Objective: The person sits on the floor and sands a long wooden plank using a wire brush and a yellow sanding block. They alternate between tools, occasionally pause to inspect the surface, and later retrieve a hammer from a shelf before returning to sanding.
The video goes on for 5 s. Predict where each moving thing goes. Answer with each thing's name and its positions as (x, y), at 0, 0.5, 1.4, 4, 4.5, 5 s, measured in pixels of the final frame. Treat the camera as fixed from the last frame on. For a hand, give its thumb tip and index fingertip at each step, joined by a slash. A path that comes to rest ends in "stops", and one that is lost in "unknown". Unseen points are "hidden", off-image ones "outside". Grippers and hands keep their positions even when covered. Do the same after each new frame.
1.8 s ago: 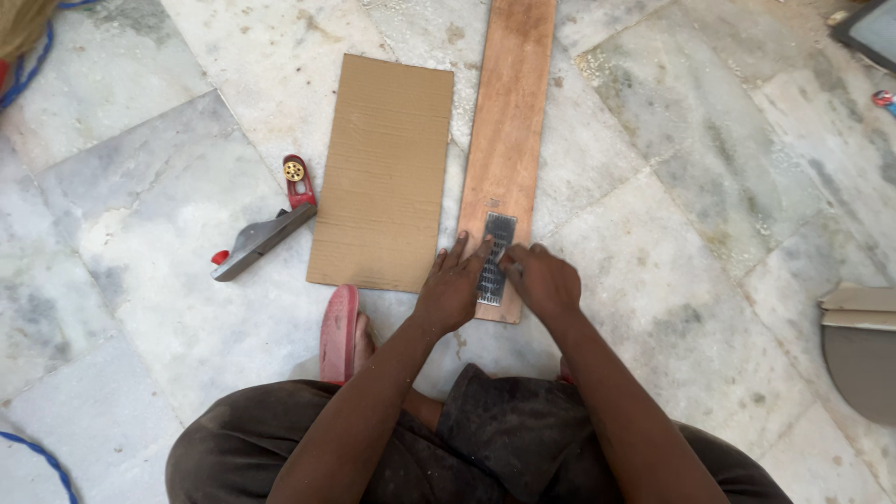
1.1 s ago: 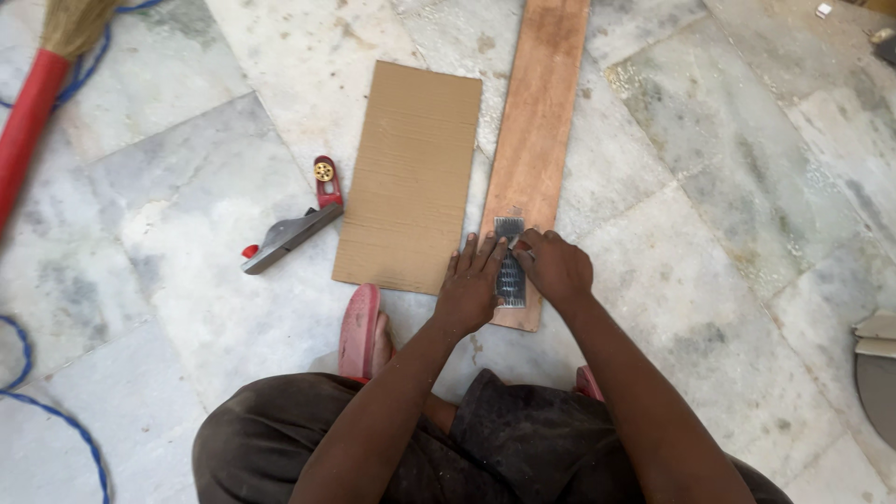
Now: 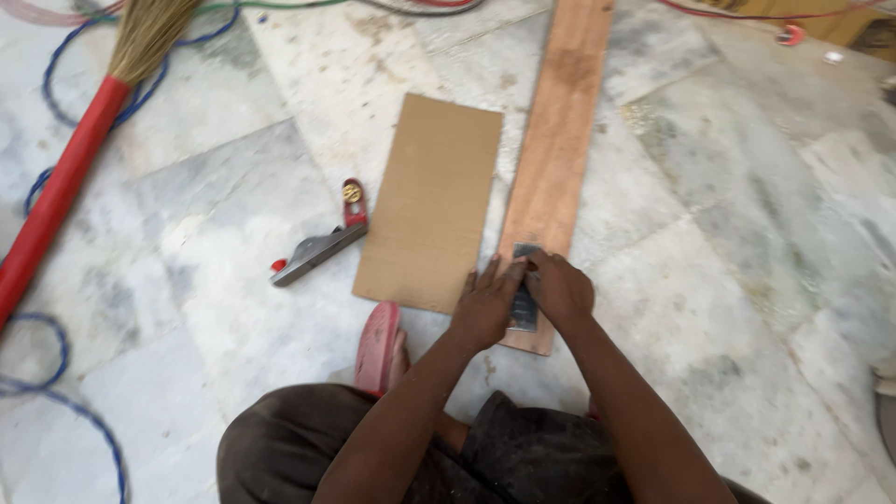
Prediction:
small metal plane blade: (528, 263) (536, 261) (530, 302) hidden hidden (509, 272)
left hand: (509, 319)/(518, 262) (513, 302)/(531, 248) (519, 312)/(525, 245) (437, 288)/(434, 233) (462, 299)/(454, 237) (505, 322)/(496, 250)
right hand: (528, 276)/(531, 260) (534, 275)/(538, 259) (534, 300)/(538, 291) unknown

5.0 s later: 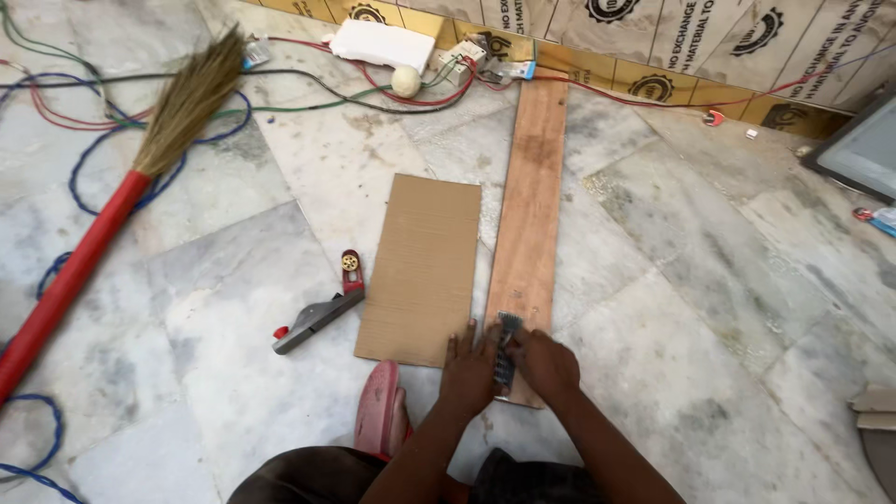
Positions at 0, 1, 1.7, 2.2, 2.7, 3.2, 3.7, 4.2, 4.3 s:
small metal plane blade: (507, 340) (522, 329) (530, 352) (532, 327) (525, 325) (520, 329) (539, 358) (533, 361) (532, 327)
left hand: (505, 389)/(493, 320) (517, 380)/(502, 317) (522, 385)/(510, 325) (518, 392)/(512, 327) (518, 393)/(511, 327) (516, 394)/(506, 328) (531, 401)/(521, 332) (526, 394)/(514, 324) (529, 391)/(516, 321)
right hand: (511, 346)/(516, 341) (522, 339)/(529, 331) (531, 360)/(545, 352) (532, 336)/(544, 330) (528, 331)/(540, 326) (520, 337)/(534, 334) (534, 369)/(546, 363) (530, 371)/(538, 363) (533, 334)/(543, 330)

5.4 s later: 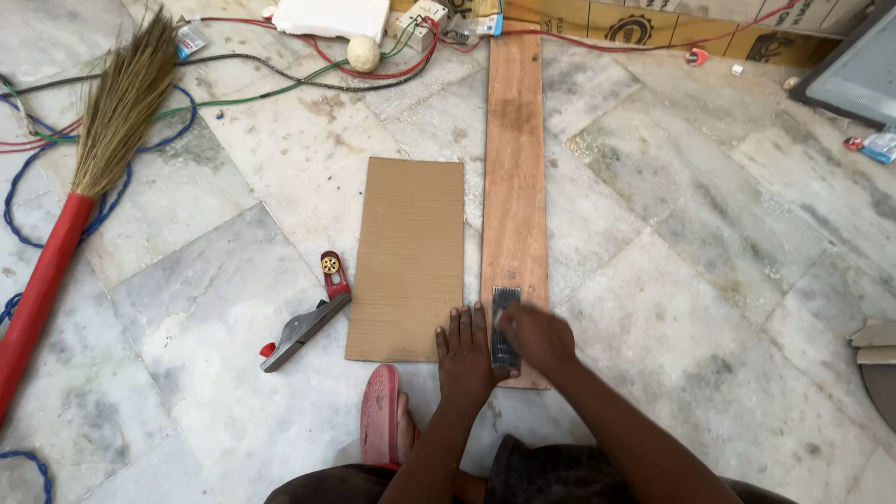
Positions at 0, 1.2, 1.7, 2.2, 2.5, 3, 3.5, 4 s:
small metal plane blade: (501, 319) (501, 303) (501, 322) (504, 345) (501, 310) (501, 298) (499, 304) (503, 320)
right hand: (501, 325)/(512, 320) (502, 310)/(516, 306) (504, 330)/(513, 325) (509, 349)/(520, 349) (500, 319)/(510, 314) (502, 307)/(515, 303) (502, 315)/(513, 310) (506, 328)/(519, 321)

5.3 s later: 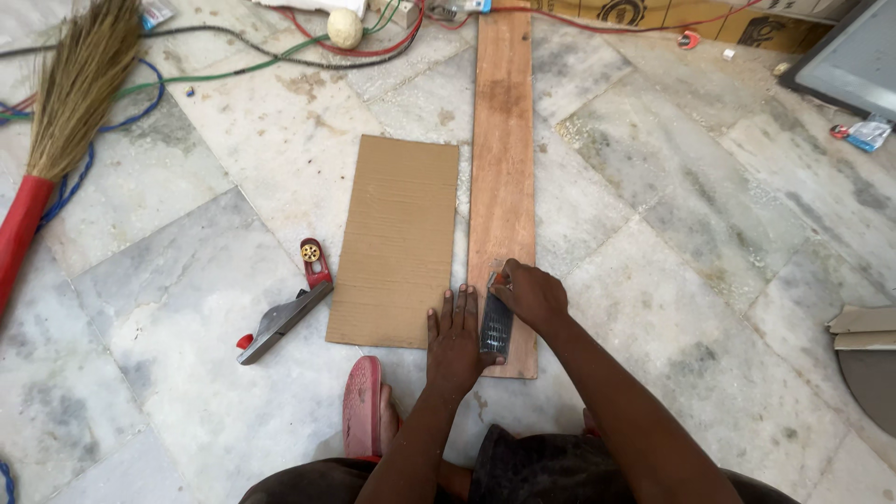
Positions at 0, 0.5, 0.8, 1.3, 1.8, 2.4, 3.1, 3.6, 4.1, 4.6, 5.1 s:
small metal plane blade: (494, 279) (496, 287) (500, 314) (499, 300) (499, 285) (497, 277) (494, 289) (495, 274) (492, 281) (495, 307) (499, 333)
left hand: (504, 362)/(467, 289) (495, 356)/(484, 290) (499, 355)/(485, 293) (499, 356)/(477, 290) (499, 354)/(476, 290) (503, 357)/(472, 289) stops
right hand: (493, 287)/(506, 280) (498, 297)/(509, 293) (502, 326)/(513, 315) (501, 305)/(513, 298) (499, 292)/(512, 285) (499, 285)/(513, 281) (494, 291)/(509, 289) (495, 282)/(511, 280) (495, 290)/(502, 280) (500, 316)/(505, 310) (503, 336)/(513, 327)

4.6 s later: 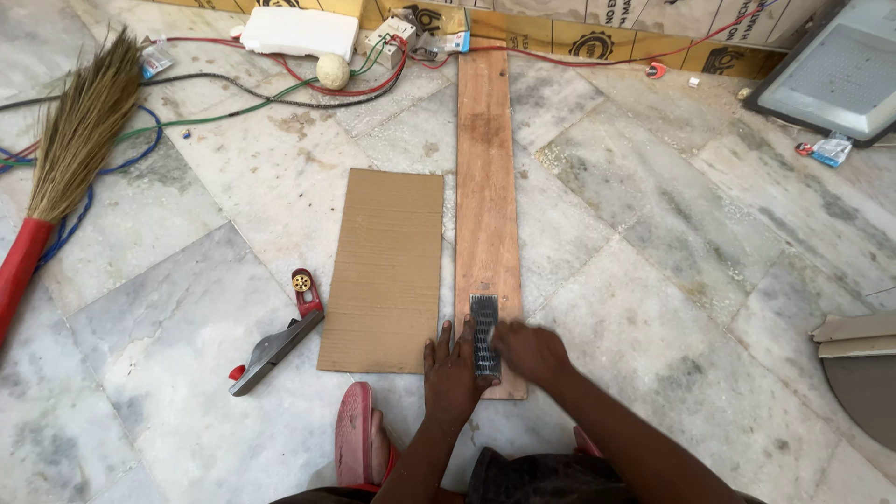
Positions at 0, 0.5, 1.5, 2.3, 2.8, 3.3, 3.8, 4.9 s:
small metal plane blade: (493, 336) (497, 362) (490, 327) (495, 366) (495, 348) (489, 309) (496, 306) (495, 329)
right hand: (498, 345)/(502, 338) (501, 365)/(510, 356) (491, 335)/(501, 327) (499, 372)/(510, 365) (495, 356)/(507, 350) (491, 316)/(503, 315) (495, 314)/(509, 306) (496, 334)/(508, 329)

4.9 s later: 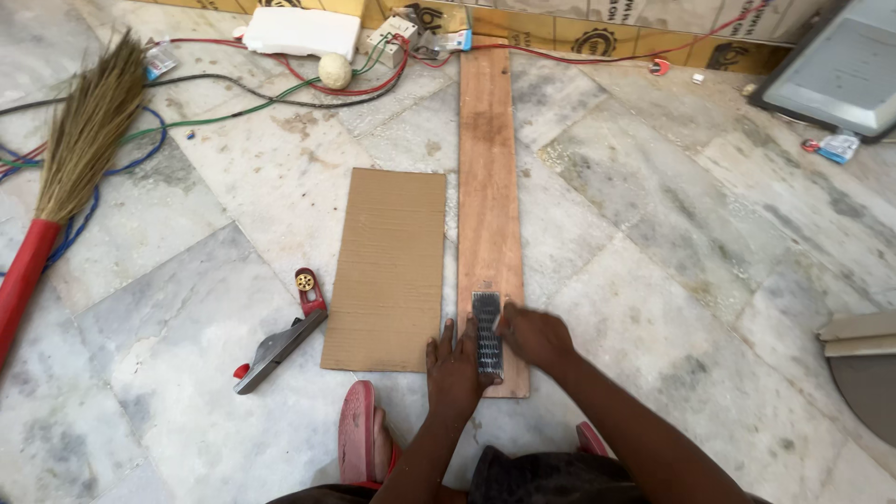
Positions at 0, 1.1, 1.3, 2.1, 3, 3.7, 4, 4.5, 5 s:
small metal plane blade: (498, 323) (498, 363) (493, 313) (486, 333) (481, 324) (480, 308) (494, 359) (487, 338) (486, 309)
left hand: (500, 382)/(469, 318) (499, 374)/(468, 311) (502, 385)/(472, 318) (504, 386)/(455, 317) stops
right hand: (500, 328)/(511, 323) (498, 366)/(510, 352) (495, 320)/(507, 314) (486, 337)/(497, 330) (487, 331)/(496, 325) (482, 316)/(491, 306) (499, 362)/(508, 356) (490, 348)/(500, 340) (490, 317)/(501, 308)

